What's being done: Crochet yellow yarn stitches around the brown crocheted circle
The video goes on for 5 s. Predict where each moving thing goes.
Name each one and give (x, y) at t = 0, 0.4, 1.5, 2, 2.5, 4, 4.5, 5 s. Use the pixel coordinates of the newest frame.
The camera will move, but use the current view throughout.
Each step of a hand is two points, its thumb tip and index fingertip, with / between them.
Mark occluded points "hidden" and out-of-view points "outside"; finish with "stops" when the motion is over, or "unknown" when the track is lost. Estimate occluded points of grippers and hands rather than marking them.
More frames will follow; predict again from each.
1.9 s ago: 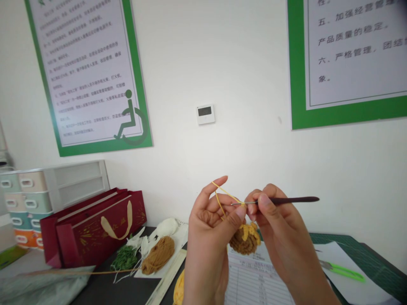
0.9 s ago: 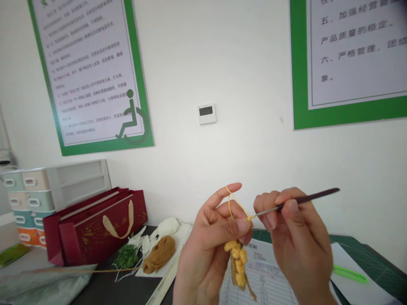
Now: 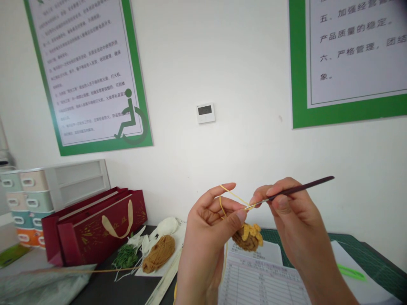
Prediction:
dark-handled crochet hook: (291, 191) (315, 198) (306, 241) (319, 206) (262, 197) (282, 196) (293, 191) (325, 230)
brown crocheted circle with yellow edging: (247, 236) (249, 238) (250, 239) (241, 229) (245, 230) (248, 236) (248, 232) (248, 230)
left hand: (252, 209)/(236, 185) (253, 209)/(235, 185) (254, 211)/(233, 183) (252, 205)/(225, 176) (251, 204)/(229, 179) (257, 212)/(238, 185) (252, 211)/(236, 189) (251, 211)/(233, 187)
right hand: (276, 195)/(269, 196) (284, 202)/(278, 203) (255, 218)/(256, 218) (276, 204)/(271, 203) (256, 189)/(253, 210) (261, 197)/(259, 200) (276, 194)/(271, 196) (269, 216)/(268, 218)

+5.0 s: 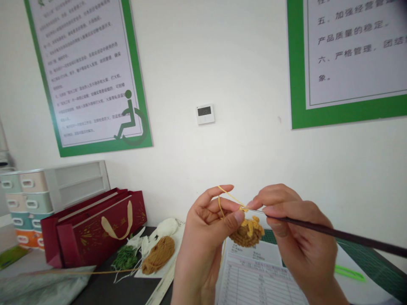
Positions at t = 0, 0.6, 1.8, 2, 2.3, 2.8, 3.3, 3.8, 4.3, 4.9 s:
dark-handled crochet hook: (321, 230) (316, 240) (285, 251) (296, 254) (301, 201) (307, 204) (315, 240) (292, 253) (313, 231) (272, 198)
brown crocheted circle with yellow edging: (247, 230) (243, 230) (247, 234) (256, 234) (252, 250) (251, 249) (253, 250) (251, 247) (253, 248) (246, 245)
left hand: (249, 211)/(232, 187) (251, 205)/(224, 179) (253, 208)/(233, 185) (264, 223)/(247, 190) (254, 226)/(239, 185) (252, 226)/(239, 189) (257, 225)/(241, 187) (260, 221)/(231, 177) (259, 222)/(232, 178) (254, 224)/(238, 187)
right hand: (267, 216)/(266, 218) (259, 214)/(257, 212) (254, 217)/(251, 221) (263, 221)/(260, 229) (280, 204)/(274, 207) (281, 206)/(275, 208) (267, 224)/(267, 221) (256, 233)/(264, 230) (273, 220)/(270, 218) (267, 191)/(263, 211)

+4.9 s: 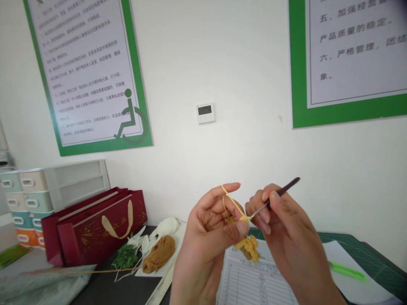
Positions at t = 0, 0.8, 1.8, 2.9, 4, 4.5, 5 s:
dark-handled crochet hook: (275, 197) (277, 196) (318, 245) (280, 194) (286, 256) (272, 197) (284, 198)
brown crocheted circle with yellow edging: (248, 246) (251, 236) (250, 236) (240, 225) (255, 253) (247, 244) (248, 254)
left hand: (256, 224)/(240, 187) (255, 212)/(237, 185) (250, 213)/(234, 186) (252, 210)/(231, 184) (263, 227)/(246, 192) (248, 230)/(242, 198) (246, 233)/(243, 197)
right hand: (269, 190)/(265, 211) (265, 195)/(260, 200) (264, 224)/(259, 227) (272, 189)/(264, 207) (261, 224)/(254, 233) (271, 193)/(262, 209) (279, 197)/(271, 209)

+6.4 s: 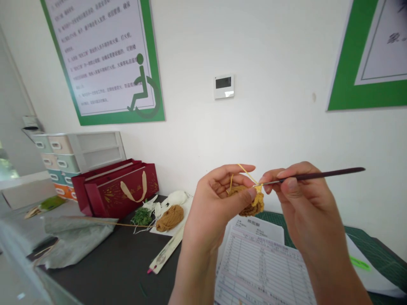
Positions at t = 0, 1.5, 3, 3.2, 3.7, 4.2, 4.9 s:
dark-handled crochet hook: (309, 176) (308, 229) (315, 249) (338, 213) (308, 176) (315, 170) (352, 177)
brown crocheted circle with yellow edging: (249, 202) (246, 197) (265, 205) (275, 210) (275, 211) (261, 194) (254, 204)
left hand: (265, 191)/(255, 169) (275, 189)/(249, 156) (285, 191)/(268, 165) (289, 202)/(276, 169) (284, 206)/(279, 182) (289, 191)/(269, 168) (272, 189)/(261, 171)
right hand: (285, 176)/(283, 178) (267, 195)/(268, 193) (272, 196)/(269, 206) (286, 195)/(292, 196) (305, 173)/(297, 186) (293, 169)/(290, 172) (301, 179)/(298, 180)

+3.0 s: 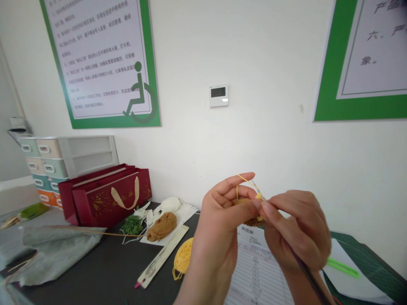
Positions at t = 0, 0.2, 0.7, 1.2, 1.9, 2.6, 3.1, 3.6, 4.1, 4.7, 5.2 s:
dark-handled crochet hook: (296, 257) (314, 221) (290, 186) (297, 180) (327, 188) (313, 181) (314, 181) (310, 181) (315, 181) (320, 181) (338, 192)
brown crocheted circle with yellow edging: (252, 213) (261, 218) (259, 219) (248, 203) (242, 213) (237, 203) (247, 219) (248, 225) (249, 227) (249, 228) (246, 225)
left hand: (269, 200)/(255, 175) (272, 211)/(263, 178) (267, 215)/(263, 191) (273, 200)/(256, 177) (258, 198)/(250, 180) (257, 196)/(251, 177) (260, 204)/(255, 180) (258, 204)/(258, 182) stops
right hand: (260, 204)/(255, 215) (271, 204)/(274, 205) (287, 183)/(280, 195) (278, 179)/(275, 182) (284, 189)/(281, 189) (281, 183)/(279, 186) (288, 182)/(286, 185) (290, 182)/(287, 186) (295, 184)/(292, 186) (300, 187)/(295, 189) (301, 197)/(298, 196)

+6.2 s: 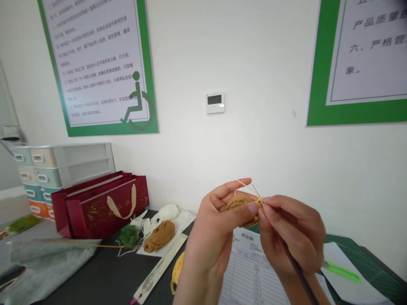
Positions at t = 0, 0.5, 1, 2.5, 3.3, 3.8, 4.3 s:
dark-handled crochet hook: (287, 252) (300, 188) (274, 192) (283, 192) (297, 189) (330, 195) (339, 226)
brown crocheted circle with yellow edging: (244, 212) (235, 213) (236, 213) (236, 212) (240, 216) stops
left hand: (265, 208)/(249, 179) (257, 206)/(247, 180) (262, 201)/(247, 178) (264, 208)/(251, 185) (259, 214)/(249, 188) (260, 214)/(250, 188) (262, 216)/(251, 187)
right hand: (258, 210)/(255, 207) (281, 187)/(274, 195) (265, 183)/(263, 201) (267, 190)/(263, 193) (278, 188)/(275, 192) (290, 198)/(287, 196) (284, 211)/(280, 209)

